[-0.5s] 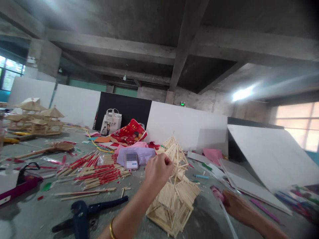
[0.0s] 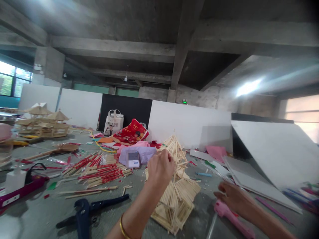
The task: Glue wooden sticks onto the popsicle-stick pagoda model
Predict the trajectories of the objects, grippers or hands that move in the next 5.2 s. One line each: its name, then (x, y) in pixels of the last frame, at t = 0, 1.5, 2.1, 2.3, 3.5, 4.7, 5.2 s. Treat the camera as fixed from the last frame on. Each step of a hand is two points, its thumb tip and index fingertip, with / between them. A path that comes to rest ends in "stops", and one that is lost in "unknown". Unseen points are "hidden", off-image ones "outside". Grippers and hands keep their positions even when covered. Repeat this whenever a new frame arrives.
thin wooden stick: (175, 166) (176, 159) (175, 162) (174, 163) (172, 161) (175, 163) (174, 164)
left hand: (168, 158)/(169, 160) (172, 157)/(170, 159) (172, 160)/(170, 161) (168, 164)/(168, 164) (165, 167)/(169, 163) (168, 167)/(171, 163) (168, 167)/(171, 163)
right hand: (217, 191)/(222, 196) (175, 152)/(181, 161) (173, 154)/(181, 157) stops

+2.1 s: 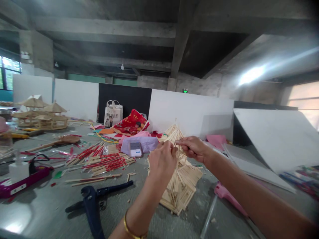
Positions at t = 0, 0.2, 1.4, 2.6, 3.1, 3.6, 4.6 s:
left hand: (175, 148)/(173, 149) (170, 152)/(171, 152) (168, 155)/(172, 151) (170, 155)/(174, 151) stops
right hand: (176, 142)/(183, 145) (176, 142)/(184, 145) (175, 141)/(183, 146) (177, 142)/(182, 144) (175, 142)/(182, 144) (178, 141)/(181, 143) (180, 139)/(184, 139)

